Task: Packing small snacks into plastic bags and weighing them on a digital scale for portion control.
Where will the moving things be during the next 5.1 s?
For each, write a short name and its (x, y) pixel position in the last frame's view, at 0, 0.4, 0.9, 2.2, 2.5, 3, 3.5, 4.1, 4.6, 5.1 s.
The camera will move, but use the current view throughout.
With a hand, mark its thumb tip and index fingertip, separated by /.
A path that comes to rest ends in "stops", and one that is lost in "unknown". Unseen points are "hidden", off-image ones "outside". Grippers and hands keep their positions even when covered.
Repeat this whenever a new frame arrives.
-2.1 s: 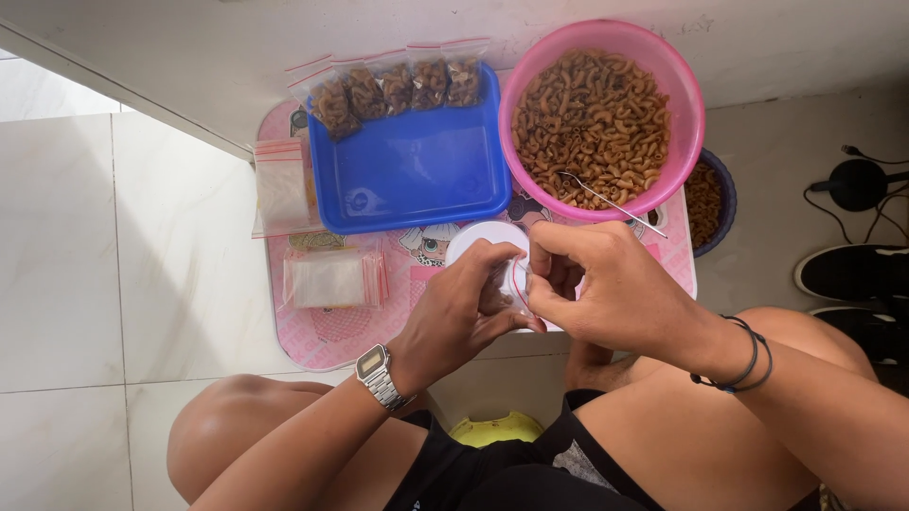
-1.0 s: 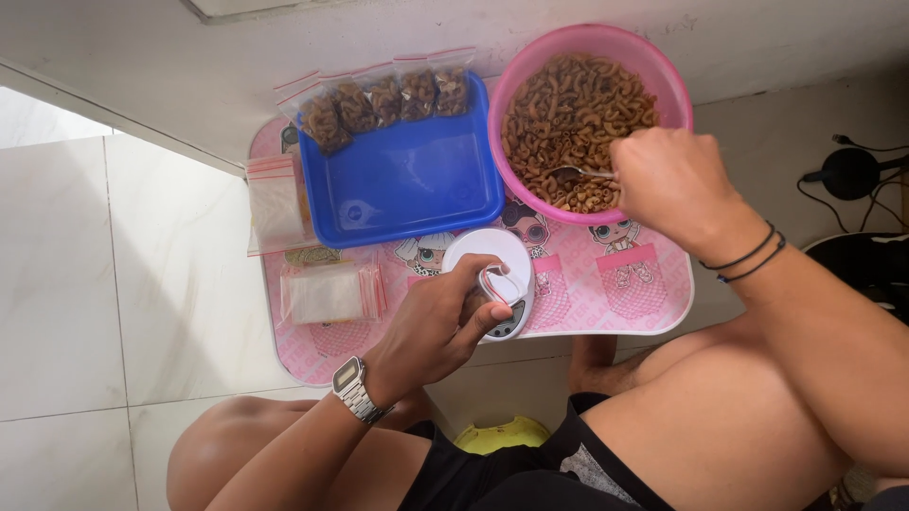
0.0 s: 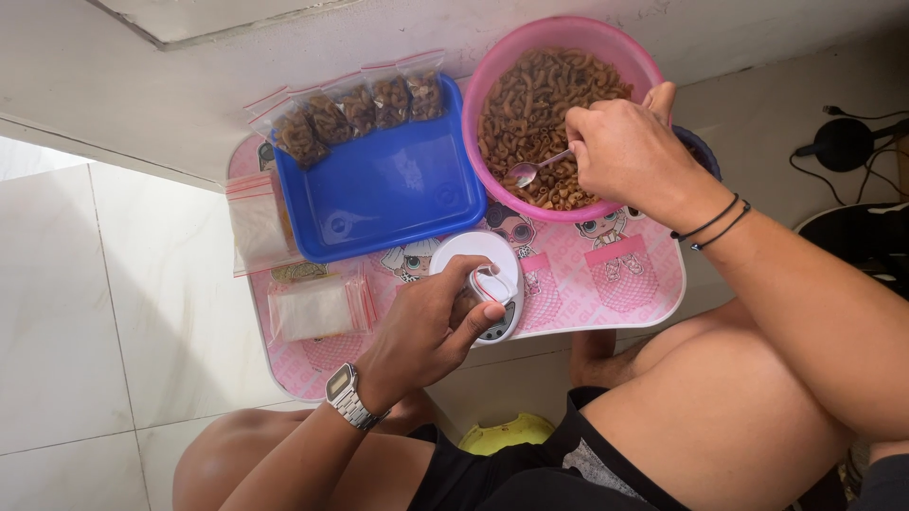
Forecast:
metal spoon: (557, 158) (553, 158) (566, 170) (553, 195) (554, 207) (560, 252) stops
small clear zip bag: (484, 288) (485, 287) (470, 263) (460, 258) (466, 261) (467, 274) (460, 287) (460, 238) (464, 236) (457, 242)
left hand: (499, 307)/(494, 278) (500, 306)/(493, 276) (495, 278)/(474, 243) (447, 243)/(460, 245) (463, 251)/(467, 260) (473, 259)/(479, 268) (454, 262)/(462, 265) (454, 268)/(449, 237) (454, 264)/(448, 231) (453, 265)/(435, 224)
right hand: (586, 142)/(585, 155) (586, 141)/(583, 158) (605, 149)/(602, 166) (583, 206)/(589, 205) (508, 237)/(503, 215) (480, 264)/(486, 266) (471, 263)/(484, 266) (493, 213)/(499, 222) (496, 203)/(500, 216) (461, 263)/(457, 234)

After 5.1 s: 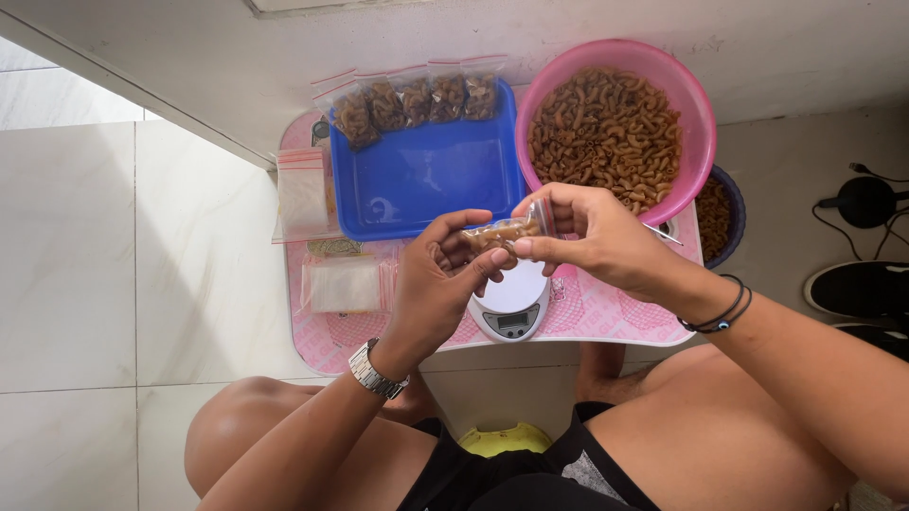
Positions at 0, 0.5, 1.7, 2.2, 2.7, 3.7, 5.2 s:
small clear zip bag: (508, 231) (518, 237) (508, 263) (506, 264) (506, 264) (523, 261) (500, 263)
left hand: (503, 252)/(487, 212) (499, 252)/(478, 212) (488, 282)/(483, 262) (475, 278)/(461, 267) (484, 283)/(472, 267) (518, 278)/(511, 252) (481, 277)/(477, 270)
right hand: (513, 250)/(509, 224) (518, 244)/(520, 233) (526, 261)/(521, 245) (581, 270)/(585, 255) (579, 281)/(581, 262) (565, 278)/(568, 259) (518, 263)/(519, 249)

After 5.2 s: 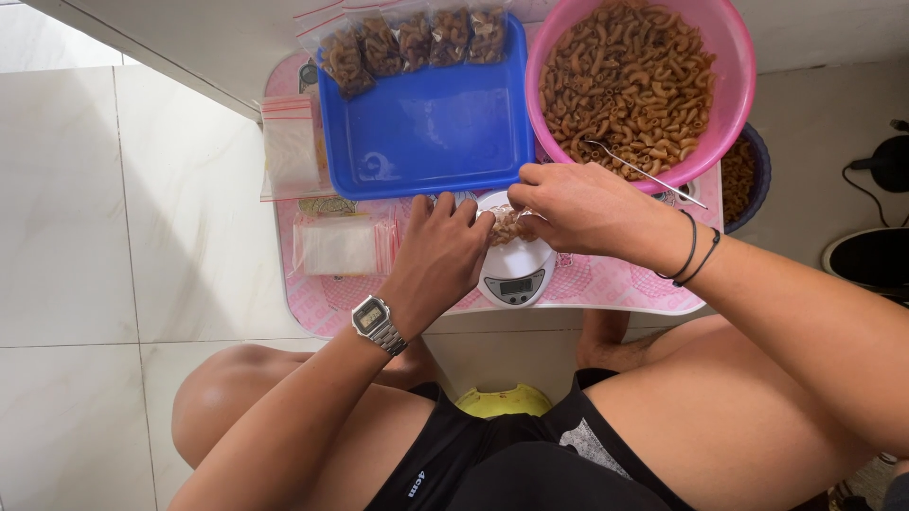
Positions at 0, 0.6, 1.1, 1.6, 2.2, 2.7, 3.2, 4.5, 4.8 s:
small clear zip bag: (506, 224) (511, 219) (517, 212) (509, 197) (497, 179) (435, 99) (398, 65) (380, 48) (380, 47)
left hand: (484, 240)/(481, 231) (500, 249)/(487, 209) (501, 233)/(489, 211) (524, 236)/(493, 169) (491, 256)/(468, 203) (444, 220)/(432, 191) (427, 212)/(412, 193) (424, 218)/(412, 193) (424, 219)/(410, 196)
right hand: (525, 225)/(526, 210) (524, 232)/(529, 205) (526, 188)/(551, 189) (513, 202)/(517, 198) (497, 193)/(495, 178) (442, 111)/(433, 97) (395, 66)/(389, 54) (379, 121)/(372, 104) (361, 123)/(348, 100)

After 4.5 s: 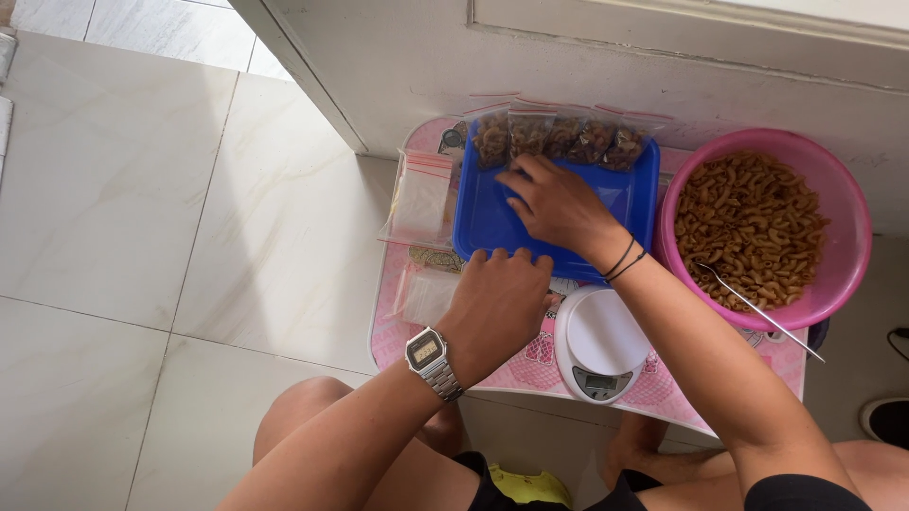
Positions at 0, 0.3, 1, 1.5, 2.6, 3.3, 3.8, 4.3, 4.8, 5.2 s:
small clear zip bag: hidden hidden hidden hidden hidden hidden (515, 322) (587, 330) (658, 342) (664, 316)
left hand: (549, 303)/(537, 275) (548, 304)/(534, 277) (549, 309)/(536, 281) (507, 310)/(518, 292) (479, 325)/(494, 307) (479, 327)/(494, 309) (481, 330)/(496, 310) (524, 329)/(541, 320) (683, 367)/(652, 362) (683, 373)/(682, 375)
right hand: (508, 197)/(503, 180) (491, 194)/(482, 171) (517, 209)/(508, 188) (547, 293)/(546, 295) (501, 315)/(502, 312) (508, 315)/(499, 311) (517, 307)/(518, 295) (600, 322)/(587, 296) (652, 332)/(661, 303) (678, 358)/(678, 312)

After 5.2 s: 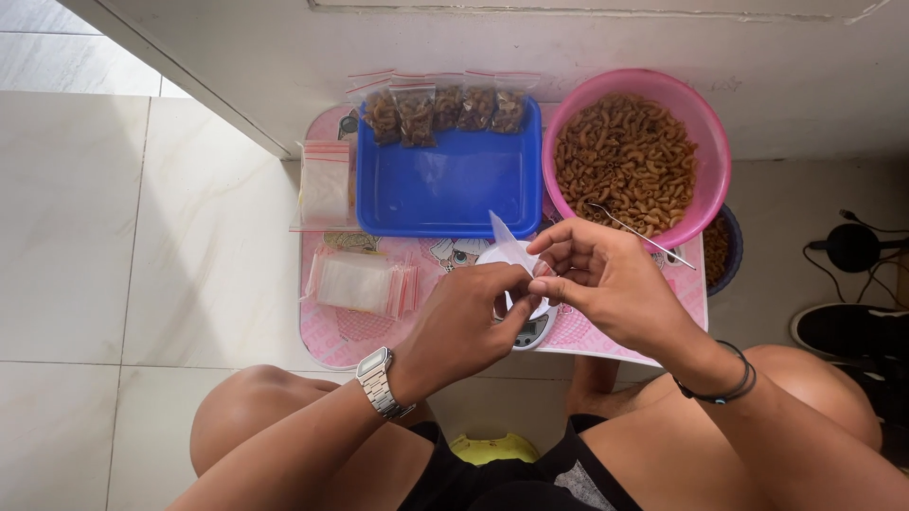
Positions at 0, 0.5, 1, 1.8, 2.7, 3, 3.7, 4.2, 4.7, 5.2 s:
metal spoon: (636, 234) (636, 234) (636, 234) (636, 234) (633, 233) (644, 211) (635, 214) (636, 212) (632, 262) (593, 265)
small clear zip bag: (514, 253) (512, 257) (514, 256) (543, 301) (532, 296) (540, 308) (532, 306) (521, 288) (532, 272) (526, 263)
left hand: (534, 300)/(537, 302) (521, 280)/(538, 290) (536, 288)/(544, 305) (567, 338)/(569, 273) (554, 326)/(543, 279) (566, 345)/(555, 279) (545, 329)/(557, 272) (543, 305)/(545, 256) (554, 289)/(550, 249) (550, 274)/(537, 216)
right hand: (531, 287)/(529, 247) (555, 276)/(539, 281) (547, 283)/(528, 279) (560, 318)/(555, 300) (663, 260)/(649, 251) (682, 236)/(658, 225) (666, 225)/(648, 232) (674, 219)/(663, 231) (689, 264)/(674, 291) (638, 267)/(622, 274)

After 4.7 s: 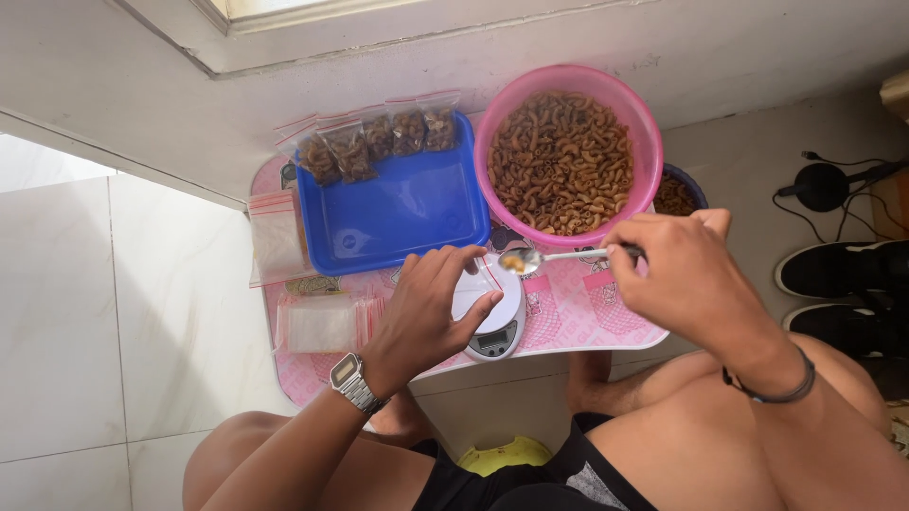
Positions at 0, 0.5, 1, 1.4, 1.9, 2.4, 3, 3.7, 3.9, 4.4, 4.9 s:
metal spoon: (571, 255) (521, 272) (518, 266) (538, 245) (576, 202) (565, 135) (541, 174) (579, 195) (579, 199) (591, 204) (598, 196)
small clear zip bag: (474, 284) (465, 277) (466, 284) (454, 272) (464, 274) (464, 286) (461, 283) (466, 286) stops
left hand: (498, 297)/(488, 258) (487, 285)/(470, 228) (505, 306)/(477, 252) (483, 283)/(460, 246) (493, 290)/(467, 248) (496, 306)/(471, 258) (491, 302)/(468, 254) (495, 304)/(472, 255) (497, 305)/(474, 255) (494, 305)/(477, 264) (496, 306)/(478, 263)
right hand: (624, 248)/(616, 277) (563, 267)/(549, 276) (575, 260)/(560, 277) (623, 243)/(577, 249) (641, 208)/(613, 210) (617, 168)/(582, 140) (600, 192)/(567, 180) (618, 192)/(599, 195) (617, 195)/(596, 199) (635, 190)/(606, 204) (646, 180)/(618, 189)

